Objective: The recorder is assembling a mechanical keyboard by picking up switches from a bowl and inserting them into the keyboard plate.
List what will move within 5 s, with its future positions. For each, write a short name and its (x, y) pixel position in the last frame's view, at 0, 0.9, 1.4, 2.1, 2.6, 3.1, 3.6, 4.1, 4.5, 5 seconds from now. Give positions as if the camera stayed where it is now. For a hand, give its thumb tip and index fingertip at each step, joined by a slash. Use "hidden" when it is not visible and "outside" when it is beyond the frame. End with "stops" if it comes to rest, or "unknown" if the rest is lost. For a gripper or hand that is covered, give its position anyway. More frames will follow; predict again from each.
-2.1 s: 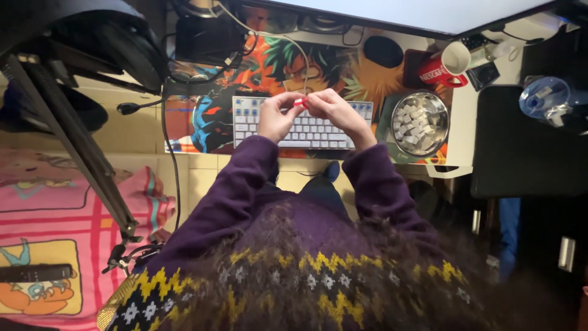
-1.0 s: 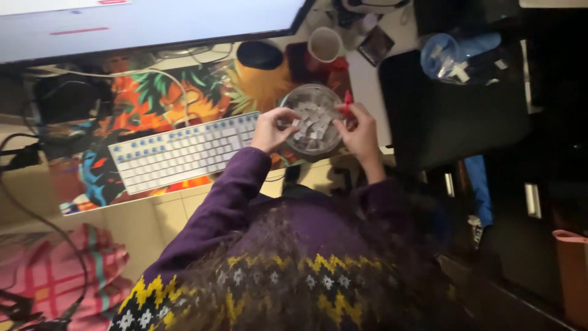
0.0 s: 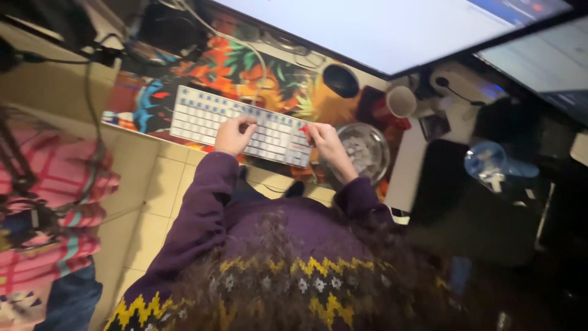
red keycap puller: (304, 129) (239, 117) (236, 116) (233, 118) (233, 117) (252, 103) (283, 123) (371, 158) (406, 162) (376, 137)
white keycap: hidden hidden hidden hidden hidden (247, 105) (277, 122) (363, 152) hidden hidden
left hand: (255, 126)/(255, 122) (205, 118)/(215, 116) (203, 116)/(214, 114) (221, 118)/(232, 105) (236, 116)/(240, 107) (252, 113)/(257, 101) (286, 127)/(289, 121) (365, 155)/(370, 149) (398, 164)/(399, 146) (327, 151)/(323, 144)
right hand: (309, 125)/(309, 138) (239, 114)/(242, 124) (236, 113)/(241, 121) (232, 117)/(236, 122) (232, 115)/(233, 118) (261, 99)/(260, 115) (294, 121)/(294, 137) (379, 159)/(374, 172) (416, 161)/(410, 173) (387, 134)/(384, 150)

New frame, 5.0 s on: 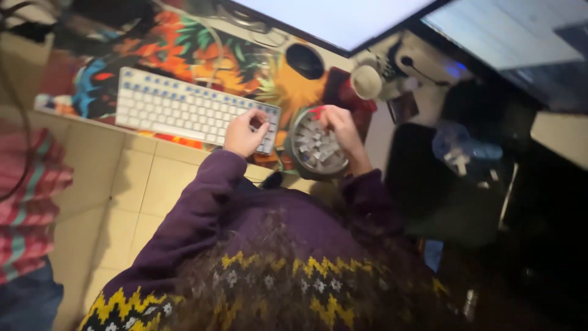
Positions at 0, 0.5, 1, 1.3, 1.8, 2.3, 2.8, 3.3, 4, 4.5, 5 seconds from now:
red keycap puller: (317, 112) (214, 107) (206, 104) (202, 102) (195, 104) (190, 78) (242, 122) (316, 153) (358, 157) (310, 150) (214, 137)
white keycap: hidden hidden hidden hidden hidden (186, 79) (234, 119) (299, 147) hidden hidden hidden
left hand: (268, 126)/(265, 119) (199, 118)/(197, 116) (190, 104)/(196, 90) (192, 106)/(201, 90) (196, 109)/(204, 92) (194, 87)/(202, 79) (238, 126)/(241, 121) (295, 150)/(299, 146) (318, 153)/(323, 143) (275, 156)/(275, 147) (175, 138)/(171, 128)
right hand: (328, 109)/(325, 125) (218, 104)/(225, 118) (204, 101)/(208, 108) (198, 99)/(203, 104) (193, 99)/(197, 102) (201, 76)/(200, 94) (253, 121)/(247, 133) (325, 152)/(319, 165) (370, 159)/(362, 168) (316, 144)/(315, 161) (219, 130)/(229, 146)

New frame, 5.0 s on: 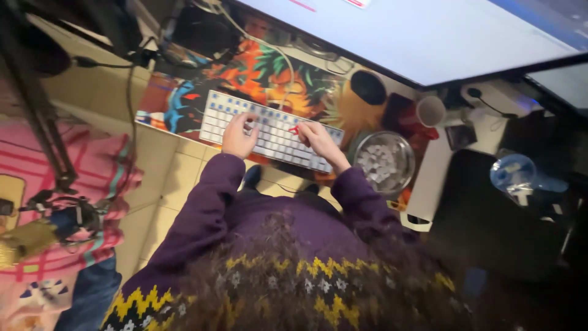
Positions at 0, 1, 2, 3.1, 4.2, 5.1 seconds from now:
red keycap puller: (294, 131) (280, 119) (279, 118) (292, 98) (317, 91) (313, 99)
white keycap: hidden hidden hidden (286, 100) (292, 99) (300, 106)
left hand: (259, 129)/(257, 119) (255, 119)/(263, 104) (263, 121)/(275, 106) (287, 102)/(288, 94) (290, 107)/(291, 93) (302, 114)/(306, 100)
right hand: (300, 124)/(306, 140) (279, 114)/(280, 120) (276, 117)/(280, 124) (302, 92)/(304, 113) (289, 105)/(297, 94) (309, 107)/(302, 101)

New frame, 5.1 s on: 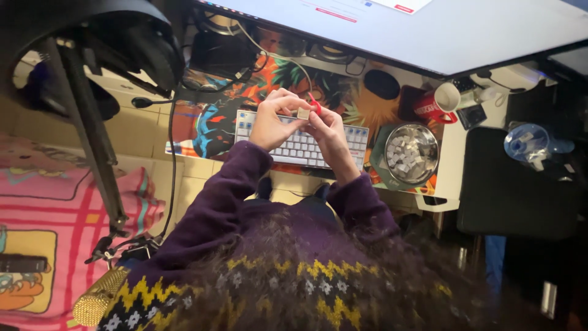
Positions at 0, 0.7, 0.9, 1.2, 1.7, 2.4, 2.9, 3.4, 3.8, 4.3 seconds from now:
red keycap puller: (314, 105) (315, 106) (319, 108) (321, 110) (335, 112) (365, 130) (287, 135) (281, 135) (281, 137) (280, 124)
white keycap: (303, 114) (306, 118) (309, 116) (310, 115) (324, 122) hidden hidden hidden hidden hidden
left hand: (307, 121)/(309, 107) (308, 124)/(312, 109) (308, 127)/(314, 99) (306, 127)/(313, 99) (320, 133)/(324, 97) (283, 132)/(268, 119) (266, 144)/(264, 133) (268, 141)/(276, 122) (275, 145)/(282, 125) (281, 145)/(286, 126)
right hand: (311, 113)/(303, 108) (314, 116)/(304, 110) (314, 117)/(305, 109) (312, 118)/(304, 110) (323, 122)/(314, 118) (363, 131)/(364, 135) (289, 131)/(293, 141) (280, 133)/(282, 136) (278, 137)/(282, 143) (282, 118)/(284, 127)

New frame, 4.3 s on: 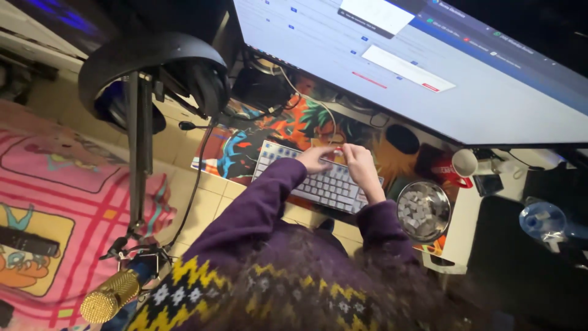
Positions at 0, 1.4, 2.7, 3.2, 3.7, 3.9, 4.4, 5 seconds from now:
red keycap puller: (338, 150) (344, 125) (401, 144) (392, 146) (403, 151) (403, 150) (406, 172) (336, 161)
white keycap: (334, 153) (334, 127) (381, 148) (371, 150) (380, 153) (381, 154) hidden hidden
left hand: (328, 168)/(335, 151) (336, 129)/(335, 123) (375, 152)/(383, 139) (364, 153)/(376, 142) (370, 155)/(382, 144) (371, 157)/(383, 145) (332, 146)/(335, 142) (277, 144)/(280, 136)
right hand: (343, 145)/(341, 152) (339, 130)/(333, 123) (377, 156)/(380, 139) (367, 157)/(373, 144) (377, 158)/(389, 149) (379, 159)/(390, 147) (394, 179)/(402, 174) (342, 157)/(341, 166)

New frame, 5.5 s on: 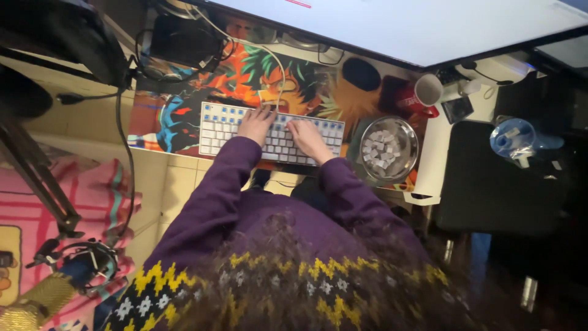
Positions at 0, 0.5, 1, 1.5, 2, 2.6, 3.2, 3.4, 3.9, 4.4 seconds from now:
red keycap puller: (288, 125) (287, 126) (284, 130) (294, 108) (309, 100) (311, 110) (381, 140) (433, 156) (458, 143) (384, 133)
white keycap: hidden hidden hidden (289, 107) (276, 106) (294, 118) (365, 142) (416, 153) hidden hidden
left hand: (264, 125)/(275, 109) (262, 132)/(275, 111) (268, 123)/(276, 111) (290, 117)/(295, 105) (275, 111)/(274, 102) (292, 124)/(295, 110) (356, 146)/(364, 131) (365, 138)/(371, 122) (367, 119)/(366, 108) (299, 120)/(299, 115)
right hand: (287, 123)/(286, 127) (285, 123)/(290, 131) (284, 125)/(286, 130) (308, 98)/(311, 120) (309, 107)/(296, 108) (300, 118)/(295, 111) (371, 144)/(369, 136) (420, 155)/(420, 149) (452, 139)/(443, 140) (390, 131)/(379, 145)

